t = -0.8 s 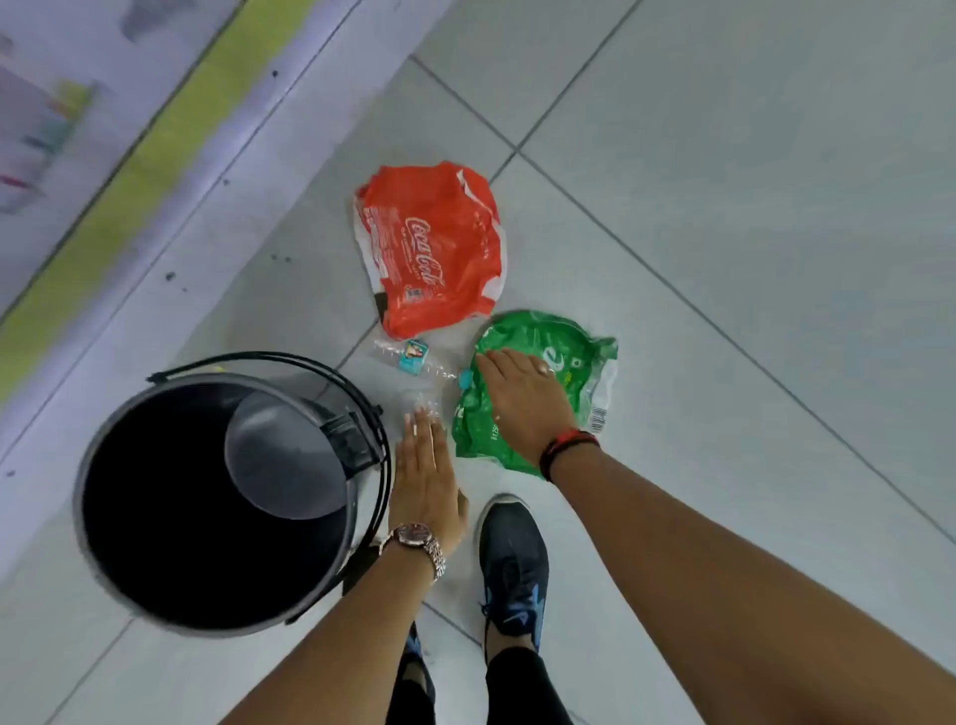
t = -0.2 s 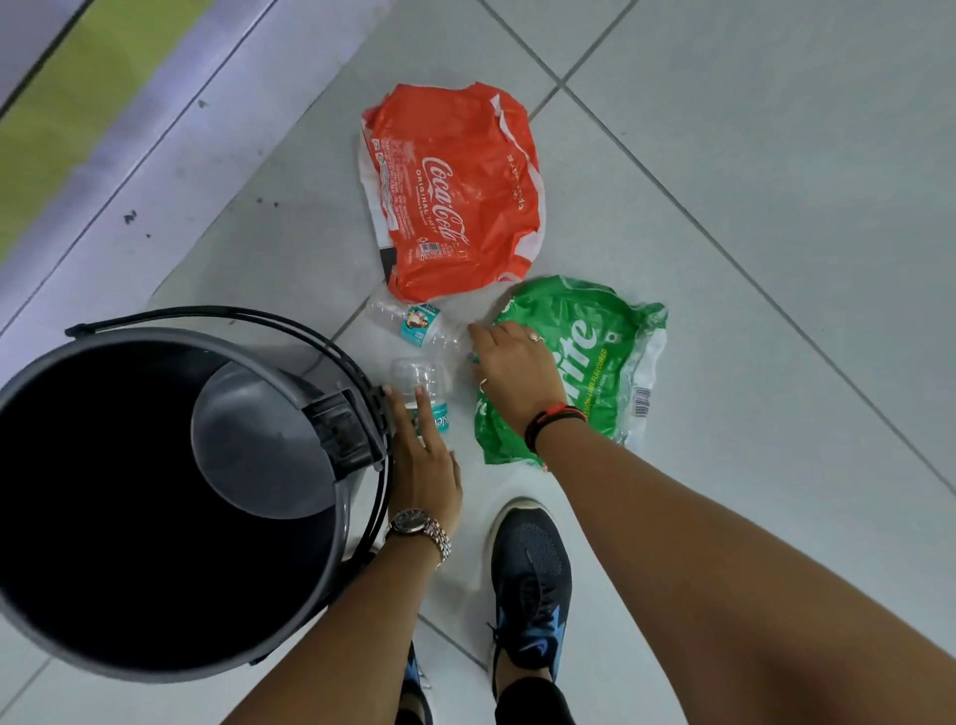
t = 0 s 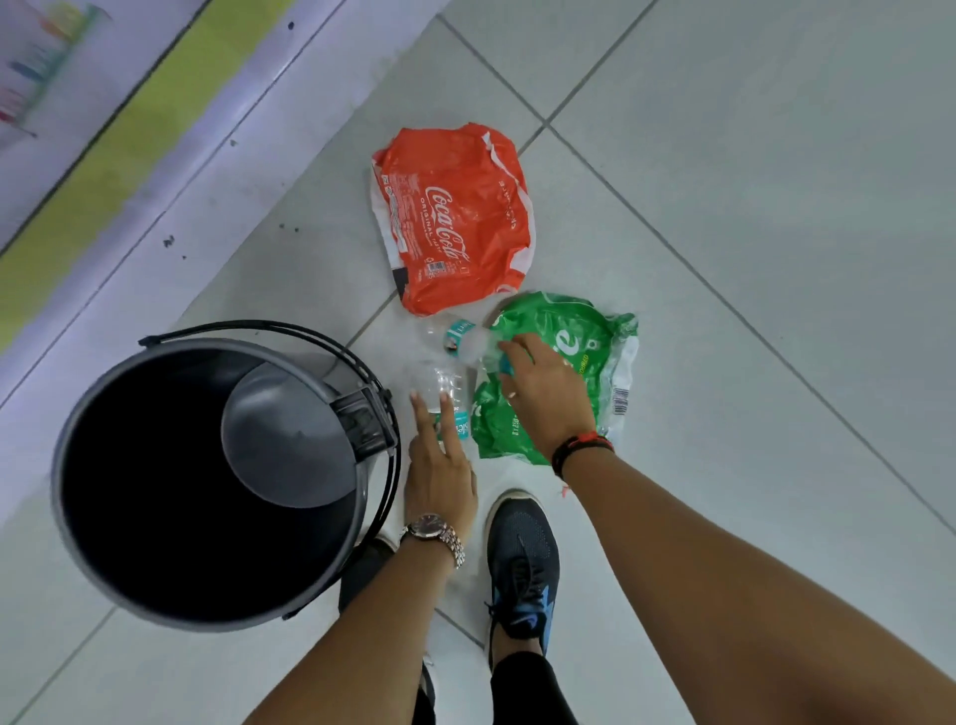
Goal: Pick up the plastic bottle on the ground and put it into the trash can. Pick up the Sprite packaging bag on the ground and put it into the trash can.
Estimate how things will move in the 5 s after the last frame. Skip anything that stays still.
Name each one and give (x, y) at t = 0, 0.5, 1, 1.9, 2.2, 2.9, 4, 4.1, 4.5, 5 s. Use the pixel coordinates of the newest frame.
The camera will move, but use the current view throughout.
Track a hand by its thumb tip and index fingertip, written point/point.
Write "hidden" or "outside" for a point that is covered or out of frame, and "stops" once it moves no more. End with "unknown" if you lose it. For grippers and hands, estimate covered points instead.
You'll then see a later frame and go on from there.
clear plastic bottle with teal label: (463, 339) (617, 342) (223, 475) (297, 453) (297, 453) (297, 453) hidden hidden hidden hidden
clear plastic bottle with teal label: (447, 404) (454, 407) (92, 541) hidden hidden hidden hidden hidden hidden hidden
green Sprite packaging bag: (557, 374) (557, 374) (557, 374) (557, 374) (557, 374) (557, 374) (195, 467) (205, 463) (194, 452) (179, 445)
left hand: (468, 465)/(439, 396) (427, 542)/(405, 399) (134, 661)/(83, 543) (336, 575)/(290, 468) (513, 510)/(516, 410) (511, 442)/(549, 400) (183, 590)/(201, 526) (207, 577)/(216, 515) (239, 534)/(240, 488) (226, 549)/(218, 477)
right hand: (520, 389)/(509, 359) (681, 457)/(641, 376) (165, 585)/(157, 530) (472, 577)/(453, 454) (603, 527)/(600, 430) (599, 462)/(581, 409) (318, 522)/(254, 488) (317, 515)/(257, 478) (259, 472)/(227, 451) (388, 489)/(320, 439)

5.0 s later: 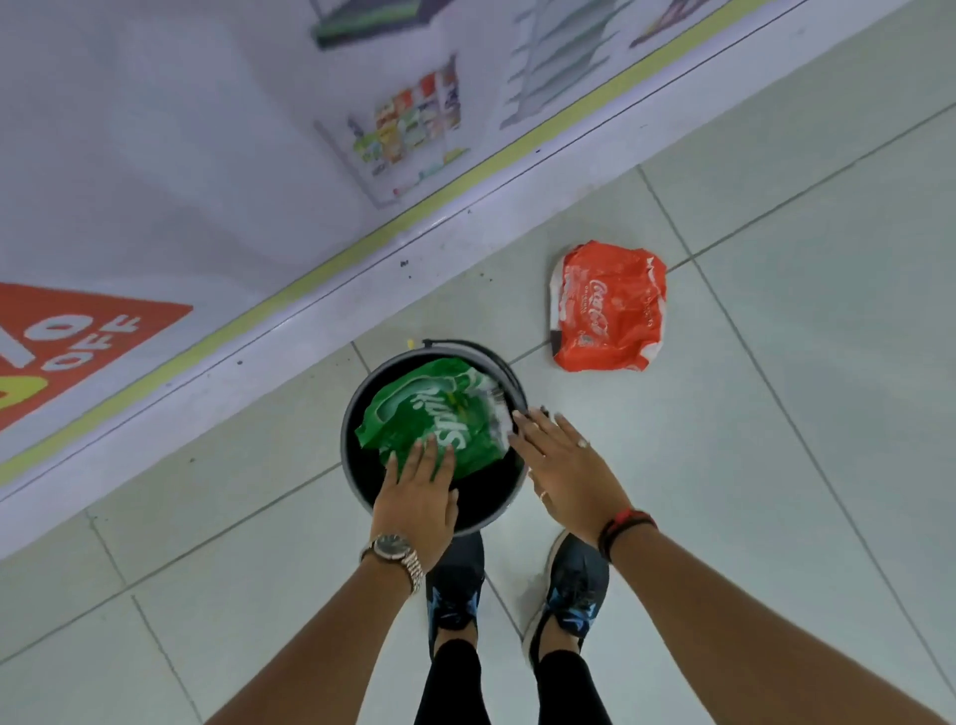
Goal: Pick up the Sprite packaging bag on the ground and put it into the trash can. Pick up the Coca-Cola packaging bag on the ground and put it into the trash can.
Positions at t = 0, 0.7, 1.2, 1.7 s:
red Coca-Cola packaging bag: (608, 306) (608, 306) (631, 312) (620, 296)
left hand: (454, 481)/(448, 437) (581, 371)/(590, 317) (581, 355)/(614, 330) (526, 348)/(540, 329)
right hand: (548, 479)/(517, 435) (656, 382)/(653, 335) (660, 373)/(647, 362) (641, 350)/(610, 332)

